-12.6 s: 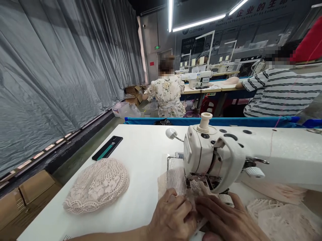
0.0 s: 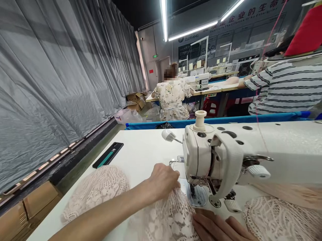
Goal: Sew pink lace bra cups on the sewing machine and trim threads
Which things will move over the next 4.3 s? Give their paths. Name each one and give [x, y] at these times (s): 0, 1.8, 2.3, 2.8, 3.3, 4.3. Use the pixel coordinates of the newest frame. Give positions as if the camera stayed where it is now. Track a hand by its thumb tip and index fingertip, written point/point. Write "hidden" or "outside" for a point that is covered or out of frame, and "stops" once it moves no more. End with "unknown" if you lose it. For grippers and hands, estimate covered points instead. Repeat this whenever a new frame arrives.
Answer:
pink lace bra cup: [283, 221] [283, 221] [289, 232] [220, 213] [218, 206] [216, 202]
pink lace bra cup: [169, 216] [164, 188] [167, 186] [163, 189] stops
left hand: [178, 186]/[174, 188] [196, 206]/[195, 213] [205, 213]/[207, 208] [199, 213]/[200, 210] [198, 213]/[196, 212] [207, 230]/[197, 210]

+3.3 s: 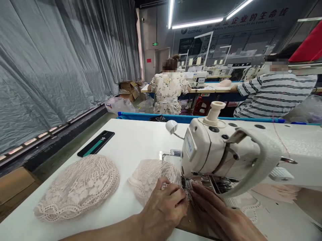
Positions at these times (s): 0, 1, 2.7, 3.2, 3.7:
pink lace bra cup: [206, 197] [204, 193] hidden hidden [201, 191]
left hand: [189, 204]/[186, 204] [196, 220]/[188, 202] [194, 218]/[188, 199] stops

